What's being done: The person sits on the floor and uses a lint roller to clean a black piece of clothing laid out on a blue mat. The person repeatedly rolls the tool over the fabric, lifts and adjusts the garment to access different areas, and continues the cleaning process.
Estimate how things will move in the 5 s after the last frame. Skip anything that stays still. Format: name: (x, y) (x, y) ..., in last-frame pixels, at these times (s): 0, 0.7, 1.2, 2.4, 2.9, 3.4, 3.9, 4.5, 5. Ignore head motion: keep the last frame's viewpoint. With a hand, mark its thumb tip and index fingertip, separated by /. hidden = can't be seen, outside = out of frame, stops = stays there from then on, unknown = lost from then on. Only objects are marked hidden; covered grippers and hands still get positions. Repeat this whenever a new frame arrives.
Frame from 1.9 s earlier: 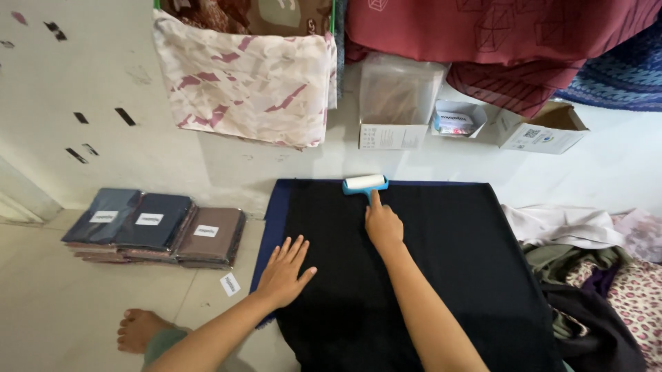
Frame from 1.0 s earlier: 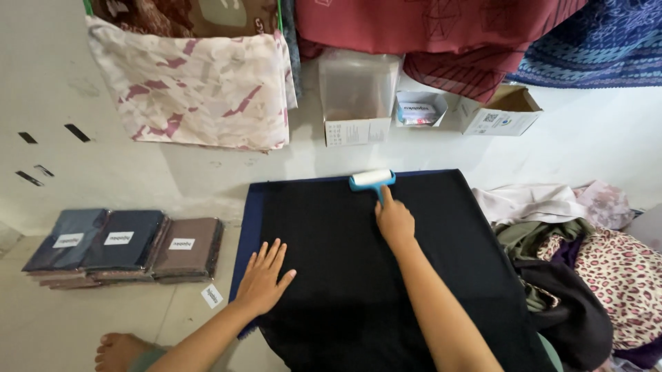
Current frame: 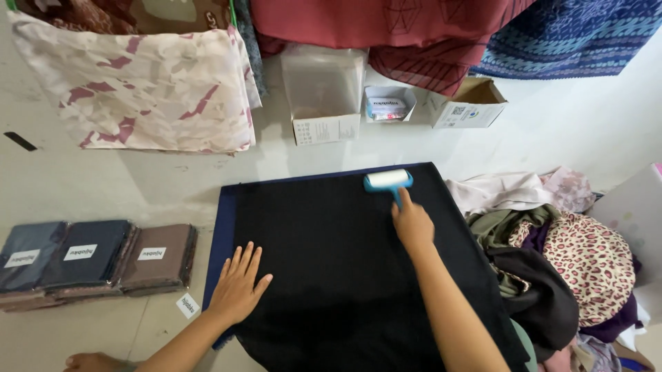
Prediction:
blue lint roller: (390, 184) (464, 265) (421, 170) (479, 95) (476, 103) stops
black cloth: (357, 269) (354, 274) (347, 269) (348, 262) (363, 293) (362, 291) (368, 300) (357, 266) (343, 250)
left hand: (270, 275)/(259, 248) (270, 277)/(258, 248) (269, 276)/(257, 248) (234, 297)/(238, 279) (231, 338)/(225, 347) (251, 338)/(252, 330) (227, 355)/(201, 350) (214, 181)/(211, 188) (238, 193)/(234, 192)
right hand: (394, 205)/(399, 192) (480, 303)/(486, 275) (430, 189)/(435, 173) (500, 114)/(503, 99) (492, 220)/(487, 218) (486, 298)/(488, 300) (505, 290)/(513, 295) (462, 157)/(468, 157) (431, 165)/(437, 170)

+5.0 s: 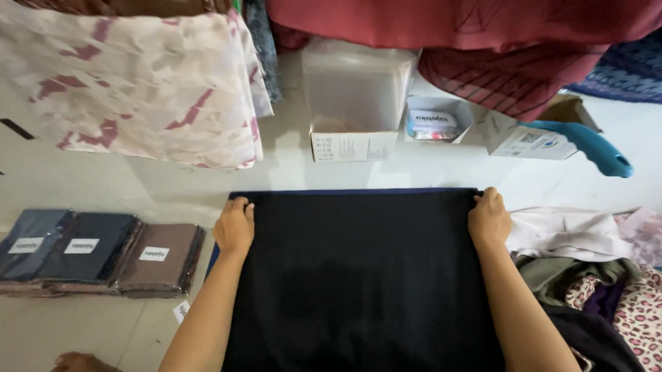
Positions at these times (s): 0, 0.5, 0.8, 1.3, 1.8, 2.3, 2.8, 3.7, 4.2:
blue lint roller: (572, 135) (572, 135) (572, 135) (572, 135) (572, 135) (561, 122) (479, 186) (263, 292) (293, 258)
black cloth: (362, 284) (368, 298) (369, 316) (373, 329) (372, 322) (362, 301) (371, 308) (388, 316) (389, 319)
left hand: (251, 206)/(246, 203) (219, 255)/(202, 272) (223, 342)/(218, 367) (231, 363)/(222, 368) (225, 352)/(194, 365) (224, 337)/(220, 348) (233, 346)/(224, 358) (228, 357)/(224, 357) (230, 362)/(224, 363)
right hand: (479, 194)/(486, 200) (532, 255)/(543, 264) (529, 330)/(544, 341) (534, 356)/(542, 325) (523, 345)/(530, 320) (561, 124)/(586, 115) (512, 262)/(526, 225) (277, 333)/(275, 307) (302, 291)/(303, 272)

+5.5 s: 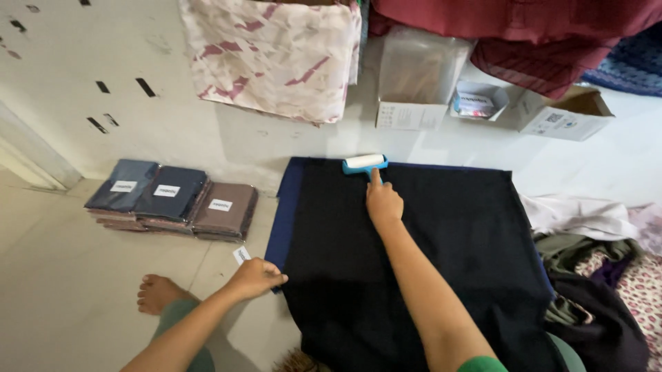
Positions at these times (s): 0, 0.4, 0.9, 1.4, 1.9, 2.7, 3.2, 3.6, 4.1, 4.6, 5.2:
blue lint roller: (366, 165) (410, 259) (411, 193) (429, 243) (453, 210) (501, 288) (480, 172) (528, 277) (610, 123) (581, 119) (581, 119)
black cloth: (414, 269) (411, 271) (408, 271) (402, 275) (399, 273) (388, 266) (385, 264) (387, 269) (389, 263) (388, 273) (400, 273)
left hand: (286, 279)/(278, 285) (284, 279)/(276, 286) (281, 279)/(274, 288) (278, 278)/(270, 288) (278, 279)/(269, 289) (274, 281)/(260, 292) (272, 278)/(257, 286) (269, 279)/(258, 289) (271, 271)/(261, 277) (275, 281)/(266, 285) (279, 301)/(270, 299)
right hand: (368, 186)/(375, 170) (418, 300)/(426, 273) (413, 217)/(423, 200) (436, 281)/(446, 256) (456, 236)/(468, 218) (518, 330)/(527, 298) (487, 189)/(496, 174) (541, 320)/(553, 293) (632, 170)/(647, 147) (586, 184)/(600, 170) (528, 327)/(533, 328)

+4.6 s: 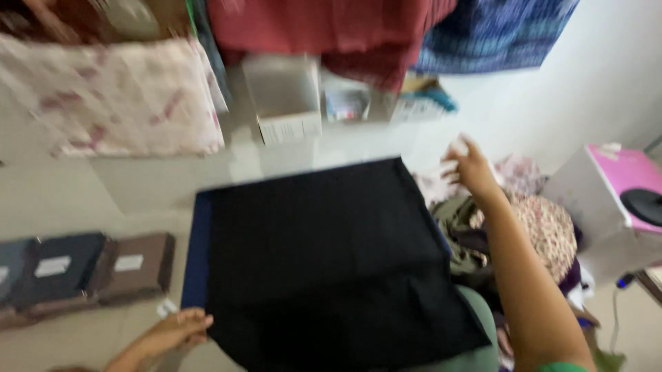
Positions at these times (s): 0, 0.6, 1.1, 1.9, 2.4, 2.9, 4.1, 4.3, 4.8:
black cloth: (326, 274) (333, 270) (334, 254) (315, 237) (317, 245) (324, 225) (314, 213) stops
navy blue cloth mat: (198, 251) (198, 251) (198, 251) (198, 251) (198, 251) (198, 251) (198, 251) (198, 251) (324, 287)
left hand: (212, 320)/(202, 328) (219, 340)/(209, 341) (167, 293)/(173, 273) (196, 181)/(193, 180) (204, 192)/(205, 193) (223, 248)/(218, 238) (210, 263)/(208, 260) (214, 285)/(209, 275) (228, 320)/(224, 320)
right hand: (452, 149)/(461, 135) (450, 281)/(453, 280) (474, 215)/(480, 198) (400, 144)/(404, 142) (390, 159)/(397, 157) (419, 219)/(424, 206) (401, 220)/(398, 215) (397, 236)/(403, 219) (404, 292)/(408, 291)

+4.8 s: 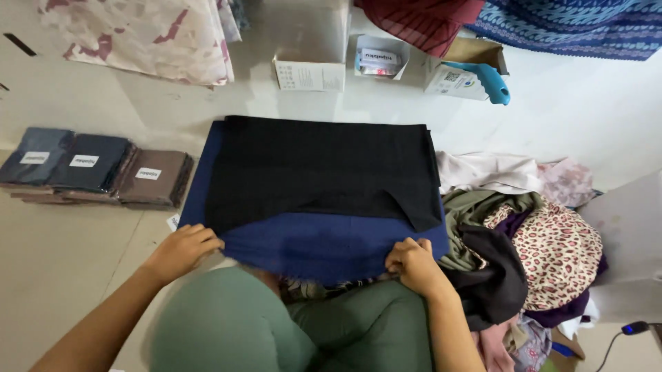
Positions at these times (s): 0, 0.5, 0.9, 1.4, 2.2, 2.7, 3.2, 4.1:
blue lint roller: (480, 75) (480, 75) (480, 75) (480, 75) (277, 209) (243, 148) (300, 192) (345, 223)
black cloth: (324, 168) (320, 176) (318, 169) (315, 186) (319, 188) stops
navy blue cloth mat: (316, 243) (206, 160) stops
left hand: (220, 250)/(217, 248) (219, 242)/(225, 220) (215, 221)/(219, 213) (196, 200)/(196, 194) (225, 192)/(219, 173) stops
right hand: (388, 270)/(392, 270) (402, 233)/(414, 204) (425, 229)/(421, 220) (508, 156)/(501, 157) (289, 234)/(287, 212) (245, 167)/(246, 151) (302, 221)/(298, 198) (344, 259)/(350, 231)

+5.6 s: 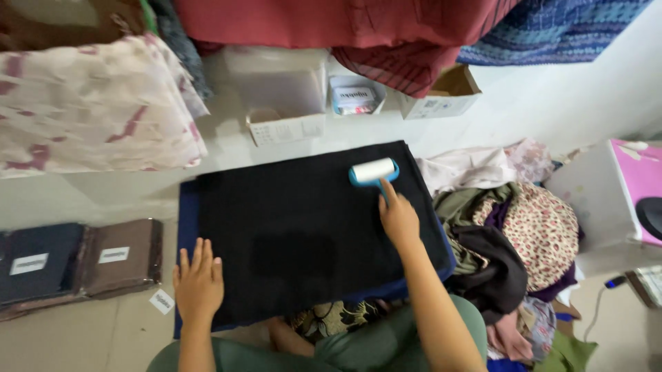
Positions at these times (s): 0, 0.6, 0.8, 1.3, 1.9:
blue lint roller: (375, 175) (416, 207) (396, 153) (434, 141) (450, 102)
left hand: (217, 260)/(207, 240) (215, 261)/(205, 242) (216, 259)/(205, 240) (212, 258)/(203, 240) (219, 314)/(217, 297)
right hand: (380, 199)/(382, 180) (420, 236)/(424, 215) (400, 174)/(404, 156) (466, 174)/(462, 151) (497, 160)/(497, 150)

